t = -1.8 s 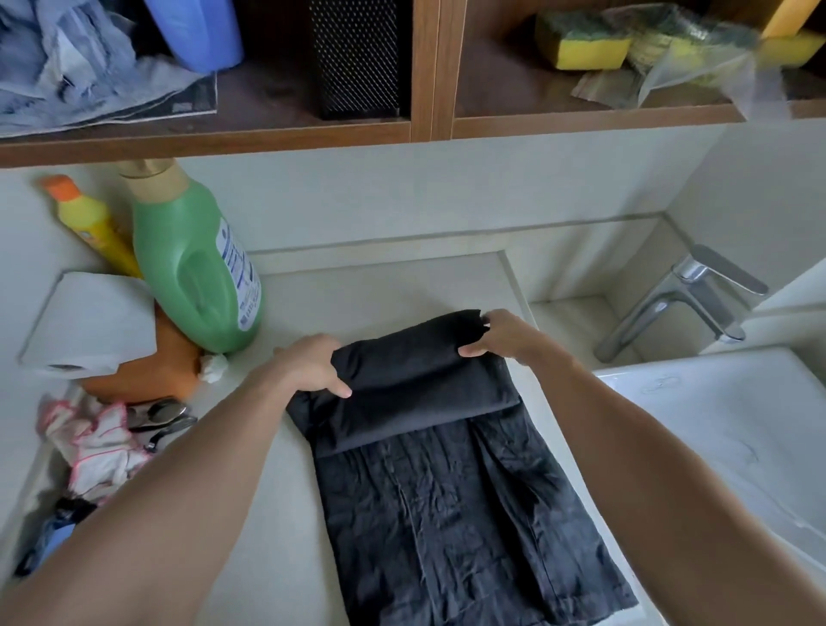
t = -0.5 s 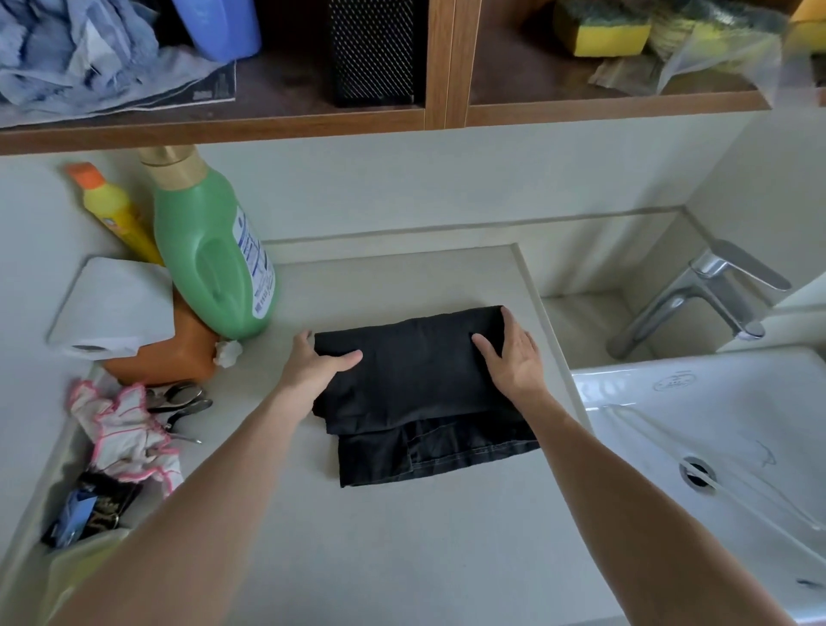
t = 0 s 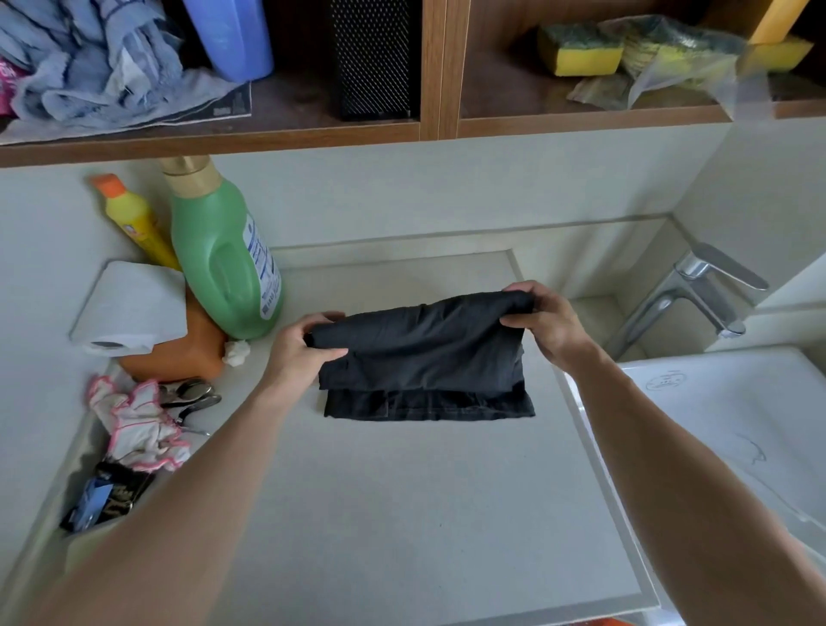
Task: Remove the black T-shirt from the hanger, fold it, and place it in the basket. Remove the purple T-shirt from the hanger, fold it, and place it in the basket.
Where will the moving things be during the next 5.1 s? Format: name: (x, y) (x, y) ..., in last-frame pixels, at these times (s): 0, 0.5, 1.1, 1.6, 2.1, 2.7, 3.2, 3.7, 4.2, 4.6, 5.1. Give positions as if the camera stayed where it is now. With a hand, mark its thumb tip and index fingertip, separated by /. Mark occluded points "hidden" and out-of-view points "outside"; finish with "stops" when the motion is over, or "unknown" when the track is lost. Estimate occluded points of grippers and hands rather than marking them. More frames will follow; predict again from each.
black T-shirt: (423, 358) (426, 422) (421, 438) (432, 517) outside outside outside outside outside stops
left hand: (346, 354)/(344, 327) (329, 380)/(344, 375) (374, 454)/(322, 388) (364, 474)/(358, 451) outside outside outside outside outside outside unknown
right hand: (505, 328)/(502, 299) (497, 353)/(473, 355) (455, 418)/(507, 365) (515, 491)/(512, 465) outside outside outside outside outside outside unknown

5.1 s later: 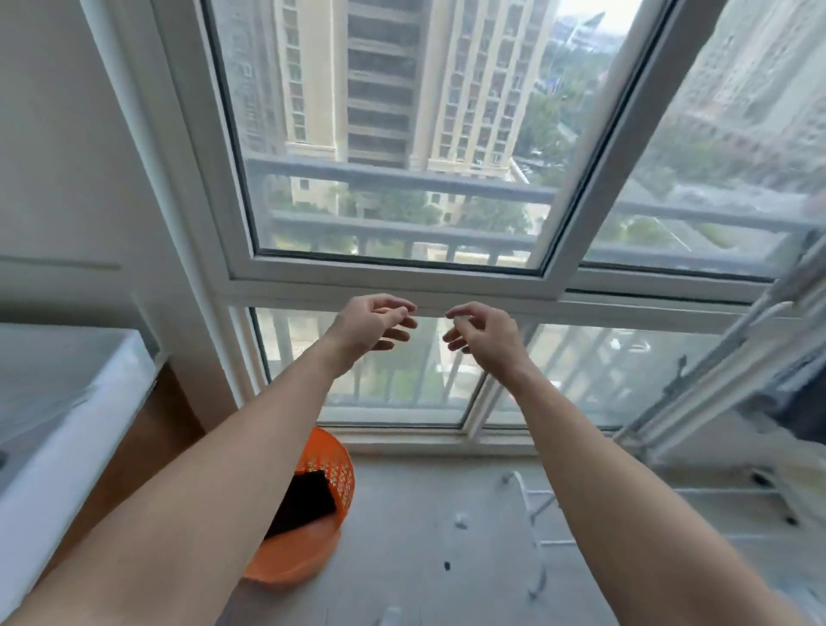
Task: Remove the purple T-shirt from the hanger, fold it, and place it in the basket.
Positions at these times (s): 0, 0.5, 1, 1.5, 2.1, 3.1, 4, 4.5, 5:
purple T-shirt: hidden outside outside outside outside outside (720, 574) outside outside
white plastic hanger: hidden outside outside outside outside outside outside (252, 546) outside
left hand: (402, 312)/(413, 314) (768, 331)/(774, 337) outside outside outside outside outside outside unknown
right hand: (459, 322)/(446, 321) outside/(807, 339) outside outside outside outside outside (252, 465)/(275, 434) outside

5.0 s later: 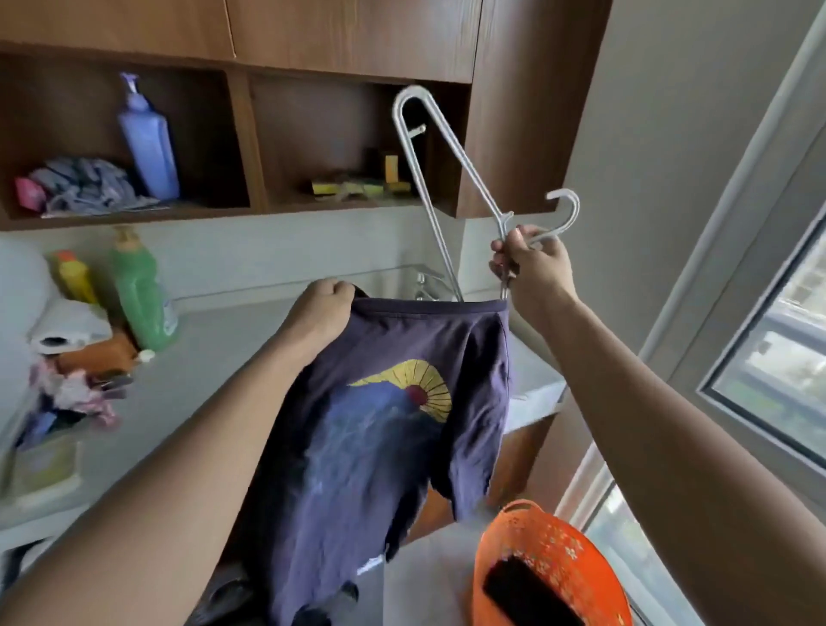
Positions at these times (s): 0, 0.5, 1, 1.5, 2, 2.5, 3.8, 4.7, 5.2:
purple T-shirt: (374, 439) (376, 411) (379, 411) (365, 411) (279, 448) (246, 395) (277, 338) (241, 220) (269, 290)
white plastic hanger: (475, 226) (486, 288) (463, 378) (479, 371) stops
left hand: (341, 287)/(364, 303) (366, 299)/(359, 299) (364, 302)/(366, 307) (319, 302)/(331, 298) (175, 328)/(213, 336) (160, 240)/(158, 239) (220, 277)/(220, 276) (155, 127)/(148, 120) (188, 184)/(184, 196)
right hand: (512, 236)/(520, 236) (496, 265)/(495, 268) (457, 341)/(473, 341) (376, 352)/(363, 352) (339, 348)/(339, 343) (336, 249)/(307, 247) (253, 192)/(251, 182) (329, 65)/(314, 73) (317, 167)/(307, 171)

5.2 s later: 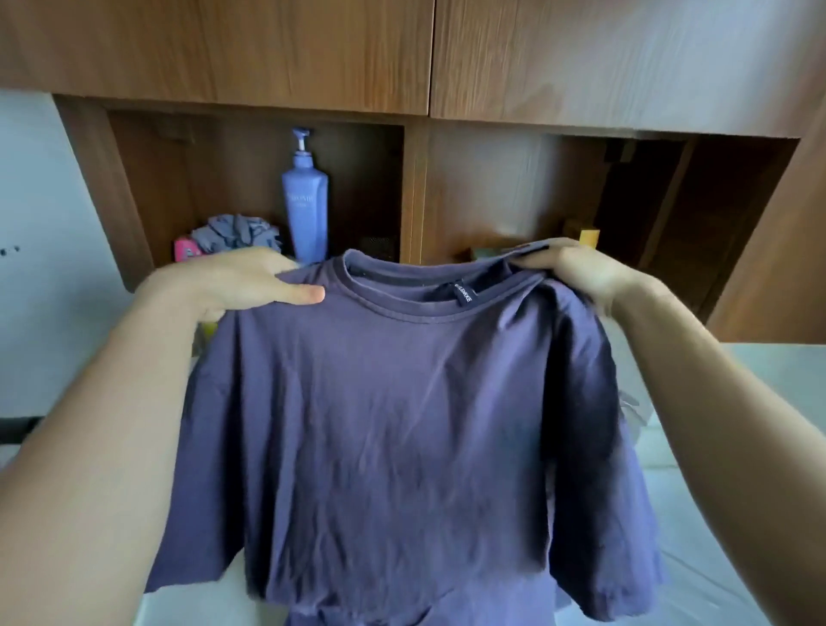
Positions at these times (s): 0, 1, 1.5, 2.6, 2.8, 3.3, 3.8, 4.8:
purple T-shirt: (407, 439) (395, 446) (393, 472) (395, 500) (397, 495) (391, 500) (390, 516) (411, 537)
left hand: (330, 293)/(323, 302) (321, 334)/(324, 331) (349, 452)/(340, 412) (322, 508)/(327, 449) (322, 506)/(327, 444) (324, 506)/(328, 443) (409, 487)/(411, 476) (411, 557)/(399, 512)
right hand: (512, 267)/(495, 271) (444, 332)/(436, 330) (479, 420)/(492, 408) (501, 397)/(493, 393) (523, 385)/(515, 375) (457, 397)/(453, 396) (512, 490)/(507, 489) (534, 570)/(527, 560)

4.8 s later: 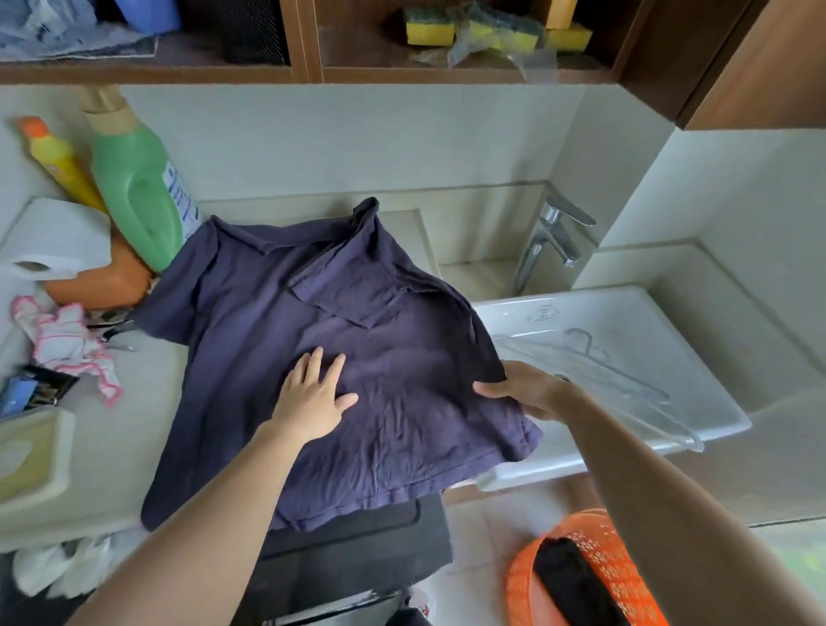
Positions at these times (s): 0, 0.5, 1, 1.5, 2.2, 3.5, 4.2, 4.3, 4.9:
purple T-shirt: (348, 374) (310, 416) (328, 393) (320, 383) (313, 325) (322, 341) (321, 344) (318, 343) (330, 369)
left hand: (351, 392)/(337, 353) (271, 471)/(256, 426) (260, 413)/(231, 387) (264, 326)/(270, 335) (258, 227)/(262, 202) (300, 268)/(308, 271) (318, 286)/(301, 263) (307, 285)/(281, 277) (302, 303)/(268, 315)
right hand: (471, 391)/(466, 382) (465, 438)/(483, 446) (418, 322)/(413, 321) (384, 274)/(375, 269) (343, 230)/(322, 227) (368, 264)/(383, 240) (362, 278)/(361, 256) (362, 279)/(363, 255) (379, 348)/(392, 306)

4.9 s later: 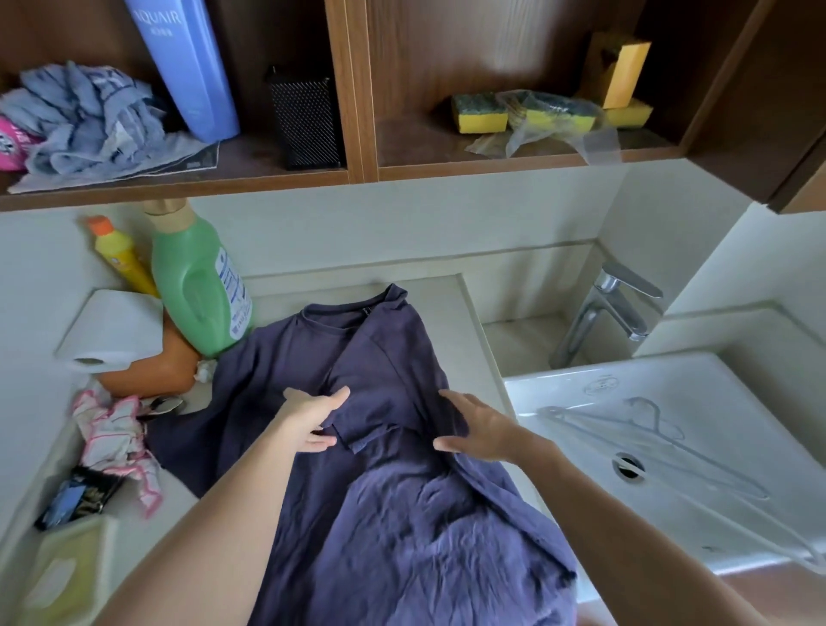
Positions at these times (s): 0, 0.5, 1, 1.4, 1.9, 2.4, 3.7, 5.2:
purple T-shirt: (381, 465) (390, 473) (381, 493) (352, 482) (347, 520) (331, 517) (356, 470) (349, 400)
left hand: (351, 392)/(314, 402) (350, 390)/(329, 374) (379, 426)/(383, 424) (442, 537)/(436, 473) (454, 513)/(445, 477) (448, 521)/(432, 506) (289, 396)/(293, 389) (303, 333)/(292, 316)
right hand: (433, 443)/(443, 389) (452, 437)/(443, 384) (468, 471)/(472, 422) (556, 563)/(561, 529) outside outside (424, 423)/(439, 406) (375, 338)/(377, 317)

